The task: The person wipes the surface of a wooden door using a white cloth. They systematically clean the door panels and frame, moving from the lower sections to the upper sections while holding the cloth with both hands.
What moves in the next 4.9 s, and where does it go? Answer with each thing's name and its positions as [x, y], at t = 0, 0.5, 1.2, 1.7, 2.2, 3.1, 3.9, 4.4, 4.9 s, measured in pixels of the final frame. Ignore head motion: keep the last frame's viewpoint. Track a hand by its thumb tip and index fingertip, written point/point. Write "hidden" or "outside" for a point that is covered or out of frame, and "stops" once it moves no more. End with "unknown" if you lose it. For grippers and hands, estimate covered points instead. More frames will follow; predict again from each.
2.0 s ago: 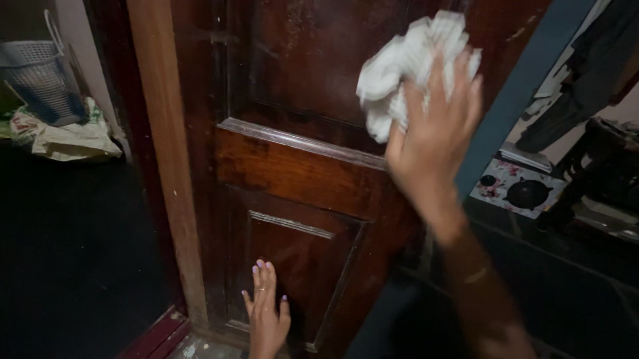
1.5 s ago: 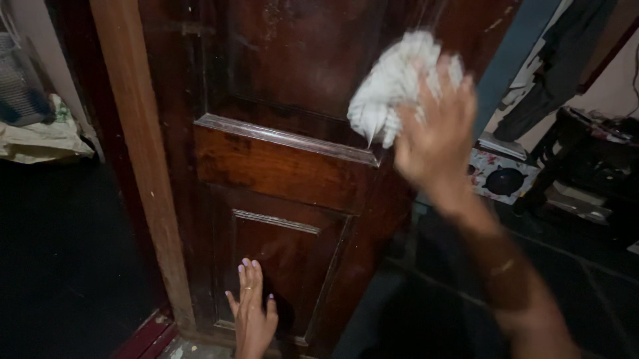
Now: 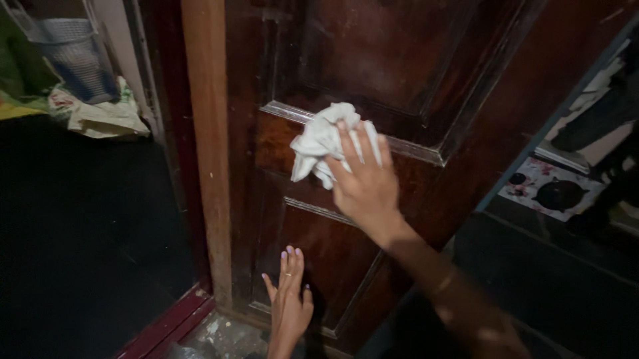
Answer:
white cloth: [332, 144] [264, 147] [249, 174] [232, 201] [219, 230] [331, 196] [390, 214] [366, 232] [363, 243]
left hand: [304, 290]/[297, 249] [308, 298]/[299, 257] [309, 313]/[301, 276] [250, 309]/[245, 295] [250, 321]/[246, 304] [263, 309]/[264, 295] [241, 301]/[244, 289] [243, 293]/[245, 281] [258, 294]/[260, 284]
right hand: [338, 172]/[328, 156] [278, 168]/[274, 160] [271, 193]/[261, 185] [243, 214]/[232, 203] [226, 239]/[208, 221] [341, 209]/[335, 211] [382, 226]/[377, 223] [364, 250]/[369, 244] [364, 254]/[363, 253]

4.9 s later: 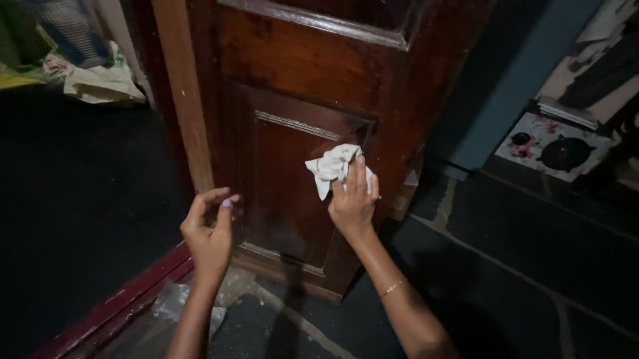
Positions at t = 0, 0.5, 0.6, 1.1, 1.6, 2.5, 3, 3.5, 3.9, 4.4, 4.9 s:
white cloth: [339, 172] [356, 179] [339, 200] [363, 159] [326, 252] [250, 125] [247, 219] [278, 263] [306, 269] [320, 155] [291, 222]
left hand: [227, 201]/[229, 192] [237, 198]/[239, 189] [242, 196]/[243, 188] [228, 200]/[229, 191] [228, 203]/[231, 192] [166, 205]/[167, 198] [168, 211]/[172, 204] [182, 211]/[185, 204] [196, 210]/[202, 204] [192, 207]/[198, 201] [198, 207]/[204, 200]
right hand: [341, 182]/[340, 182] [351, 191]/[352, 187] [338, 211]/[338, 202] [358, 185]/[358, 182] [333, 257]/[326, 251] [257, 143]/[249, 133] [251, 233]/[239, 213] [286, 276]/[274, 261] [319, 269]/[305, 260] [325, 174]/[322, 177] [301, 227]/[294, 226]

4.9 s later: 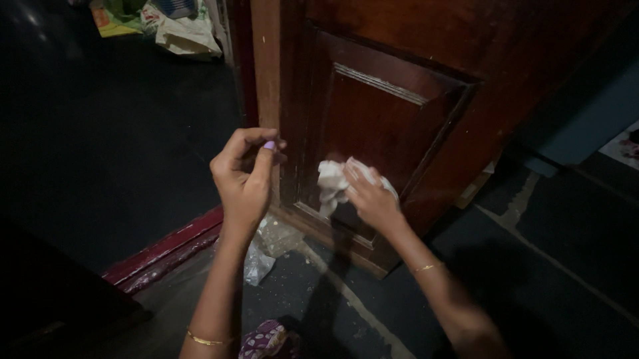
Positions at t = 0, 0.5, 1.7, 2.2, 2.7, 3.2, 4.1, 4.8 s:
white cloth: [347, 182] [346, 168] [347, 170] [351, 159] [384, 77] [313, 177] [282, 187] [337, 242]
left hand: [269, 140]/[275, 134] [269, 143]/[276, 136] [260, 140]/[267, 132] [255, 139]/[262, 132] [244, 138]/[249, 131] [218, 134]/[223, 127] [211, 142]/[216, 135] [239, 136]/[246, 129]
right hand: [357, 188]/[350, 186] [351, 178]/[341, 167] [353, 180]/[345, 174] [356, 162]/[351, 155] [380, 105]/[373, 102] [316, 182]/[304, 172] [274, 201]/[262, 186] [348, 252]/[335, 244]

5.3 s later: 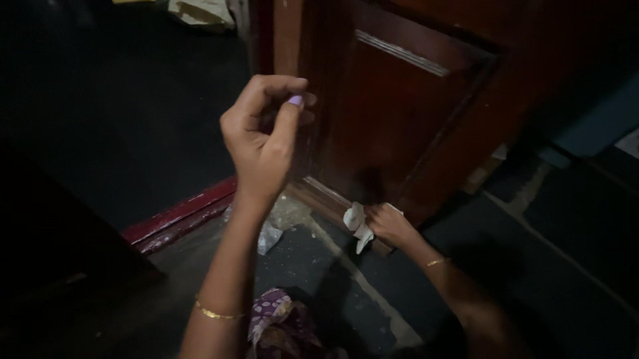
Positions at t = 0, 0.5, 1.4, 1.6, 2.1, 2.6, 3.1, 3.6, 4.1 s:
white cloth: [363, 223] [431, 90] [426, 96] [386, 156] [474, 53] [384, 200] [369, 192] [348, 170] [451, 48]
left hand: [293, 95]/[302, 85] [294, 90]/[304, 82] [288, 93]/[298, 85] [285, 94]/[294, 86] [278, 95]/[288, 87] [280, 94]/[290, 85] [280, 94]/[290, 85] [285, 100]/[293, 91] [282, 102]/[290, 93]
right hand: [375, 225]/[371, 220] [439, 133]/[439, 125] [425, 133]/[426, 120] [399, 173]/[395, 167] [473, 98]/[486, 70] [397, 204]/[398, 199] [378, 197]/[382, 190] [354, 180]/[348, 161] [441, 93]/[449, 78]

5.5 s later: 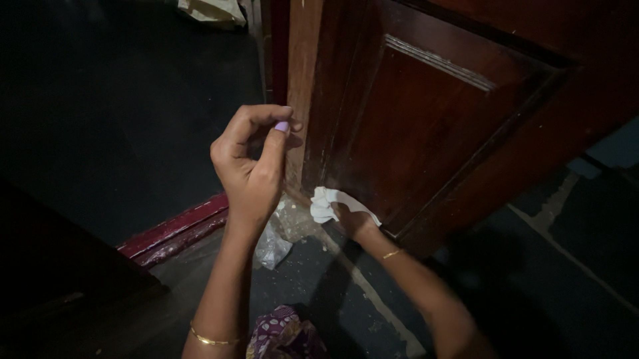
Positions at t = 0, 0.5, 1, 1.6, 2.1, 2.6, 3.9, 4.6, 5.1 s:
white cloth: [335, 206] [385, 238] [430, 178] [405, 214] [503, 130] [430, 184] [418, 138] [416, 129] [376, 191]
left hand: [280, 121]/[291, 112] [296, 118]/[307, 109] [309, 114]/[321, 104] [314, 110]/[327, 101] [319, 111]/[331, 100] [323, 108]/[335, 98] [332, 116]/[344, 104] [319, 112]/[329, 102] [312, 114]/[322, 104]
right hand: [343, 221]/[342, 208] [395, 253]/[382, 236] [441, 189]/[434, 183] [420, 224]/[405, 212] [501, 157]/[511, 138] [440, 197]/[438, 186] [425, 168]/[446, 130] [427, 153]/[428, 138] [390, 204]/[374, 187]

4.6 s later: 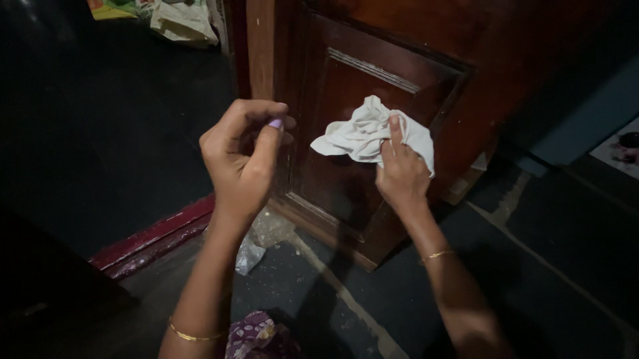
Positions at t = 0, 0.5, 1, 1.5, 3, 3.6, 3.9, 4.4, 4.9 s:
white cloth: [374, 137] [346, 196] [352, 156] [352, 164] [349, 192] [346, 201] [372, 153] [345, 185] [358, 142]
left hand: [274, 118]/[282, 108] [268, 119]/[277, 110] [270, 123]/[279, 113] [269, 120]/[277, 111] [273, 122]/[281, 113] [270, 127]/[279, 117] [268, 127]/[276, 119] [275, 131]/[283, 121] [279, 129]/[286, 121]
right hand: [385, 158]/[385, 144] [359, 208]/[344, 193] [362, 171]/[355, 158] [359, 179]/[350, 166] [371, 186]/[342, 169] [352, 202]/[331, 189] [378, 158]/[364, 142] [349, 192]/[345, 164] [355, 154]/[354, 154]

